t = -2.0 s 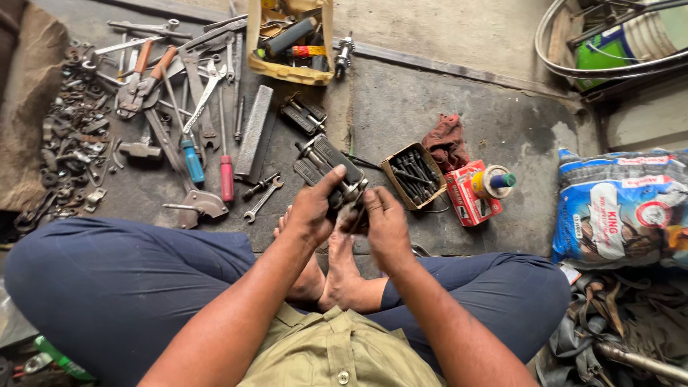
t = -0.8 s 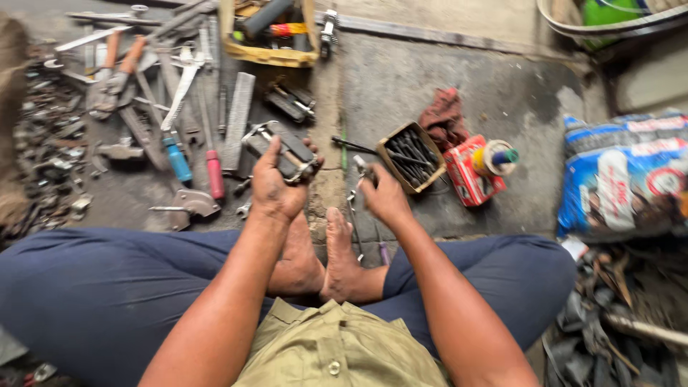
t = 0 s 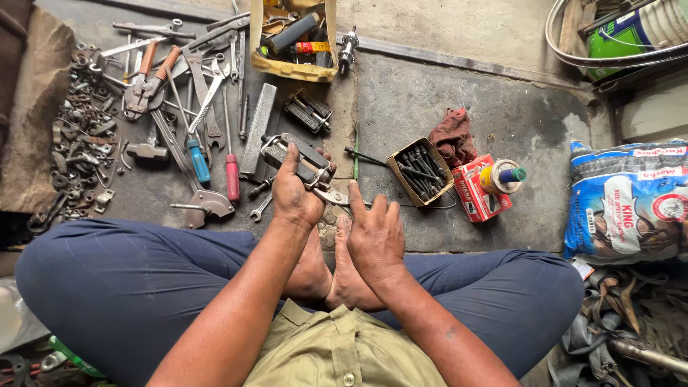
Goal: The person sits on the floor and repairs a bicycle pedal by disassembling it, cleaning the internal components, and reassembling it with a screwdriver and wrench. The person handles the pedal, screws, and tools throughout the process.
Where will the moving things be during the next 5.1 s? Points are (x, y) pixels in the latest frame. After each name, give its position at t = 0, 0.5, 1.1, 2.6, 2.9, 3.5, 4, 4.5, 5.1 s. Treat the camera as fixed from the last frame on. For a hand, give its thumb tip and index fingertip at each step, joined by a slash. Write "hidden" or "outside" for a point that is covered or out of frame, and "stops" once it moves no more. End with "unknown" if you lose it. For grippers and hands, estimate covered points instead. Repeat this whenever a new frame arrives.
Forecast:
black bicycle pedal: (298, 161) (297, 159) (329, 152) (319, 164) (325, 176) (373, 207) stops
metal pliers: (341, 200) (339, 206) (348, 221) (360, 219) (360, 217) (364, 230) stops
left hand: (289, 147)/(309, 148) (300, 150)/(311, 148) (335, 168)/(358, 154) (325, 160)/(340, 153) (331, 171)/(334, 177) (347, 181)/(344, 183) (341, 170)/(332, 193) (345, 173)/(337, 193) (352, 173)/(346, 191)
right hand: (343, 219)/(353, 184) (346, 222)/(360, 199) (351, 244)/(342, 252) (366, 235)/(372, 226) (372, 219)/(379, 212) (396, 210)/(386, 210) (430, 196)/(413, 196) (433, 197)/(418, 193) (387, 218)/(382, 207)

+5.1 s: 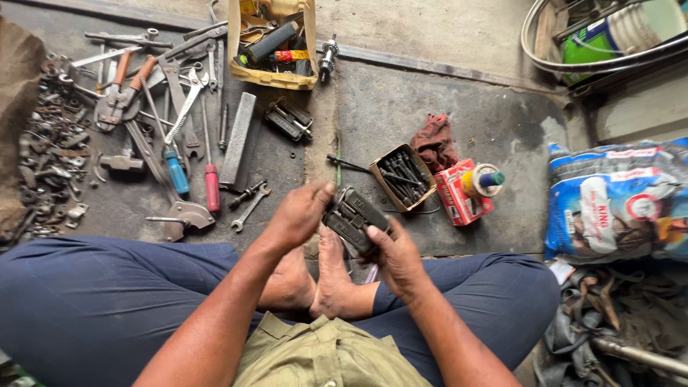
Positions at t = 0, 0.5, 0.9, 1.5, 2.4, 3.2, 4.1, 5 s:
black bicycle pedal: (288, 118) (288, 118) (288, 118) (288, 118) (304, 184) hidden hidden hidden
left hand: (333, 183)/(329, 201) (350, 213)/(351, 190) (357, 227)/(368, 204) (281, 125)/(290, 112) (319, 201)/(295, 171) (330, 230)/(316, 206) (343, 220)/(294, 205) (347, 215)/(326, 199)
right hand: (370, 227)/(366, 216) (354, 240)/(350, 221) (353, 236)/(352, 222) (350, 233)/(356, 221) (354, 224)/(356, 214) (353, 233)/(346, 215) (340, 251)/(356, 200) (341, 252)/(351, 199)

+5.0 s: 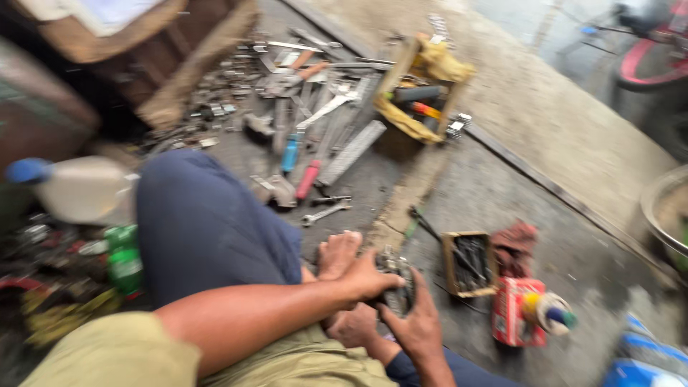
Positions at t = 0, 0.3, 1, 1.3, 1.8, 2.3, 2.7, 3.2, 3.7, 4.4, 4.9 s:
black bicycle pedal: (398, 287) (411, 287) (442, 263) hidden hidden hidden hidden hidden hidden hidden outside
black bicycle pedal: hidden (391, 289) hidden hidden hidden hidden hidden hidden hidden hidden outside
left hand: (404, 280)/(388, 254) (407, 277)/(386, 253) (417, 272)/(427, 240) (535, 256)/(526, 215) unknown
right hand: (380, 307)/(414, 269) (408, 294)/(419, 269) (454, 291)/(460, 254) (471, 266)/(471, 224) unknown

